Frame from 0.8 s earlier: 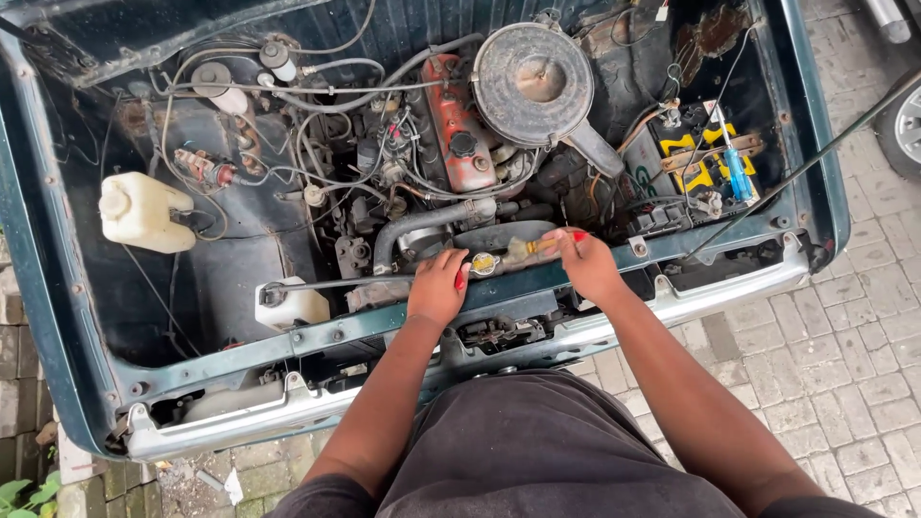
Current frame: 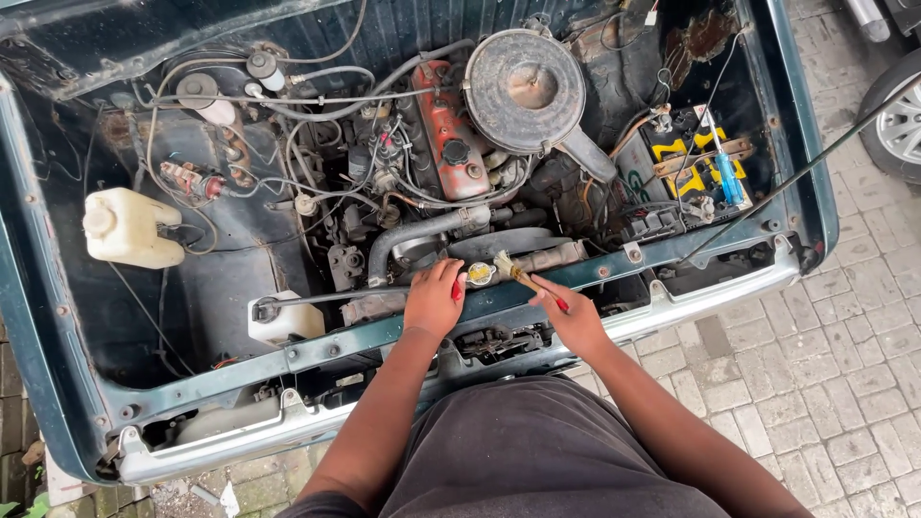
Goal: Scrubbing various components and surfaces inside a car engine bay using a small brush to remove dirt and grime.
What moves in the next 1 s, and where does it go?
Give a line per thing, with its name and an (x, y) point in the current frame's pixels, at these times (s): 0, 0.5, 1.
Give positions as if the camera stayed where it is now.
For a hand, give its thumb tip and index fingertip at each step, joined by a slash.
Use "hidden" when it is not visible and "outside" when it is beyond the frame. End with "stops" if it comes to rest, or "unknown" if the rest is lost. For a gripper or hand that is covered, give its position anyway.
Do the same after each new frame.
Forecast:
small brush with red-tipped wooden handle: (530, 282) (530, 294) (551, 255)
right hand: (542, 295)/(531, 281) (545, 310)/(541, 305) (569, 249)/(557, 255)

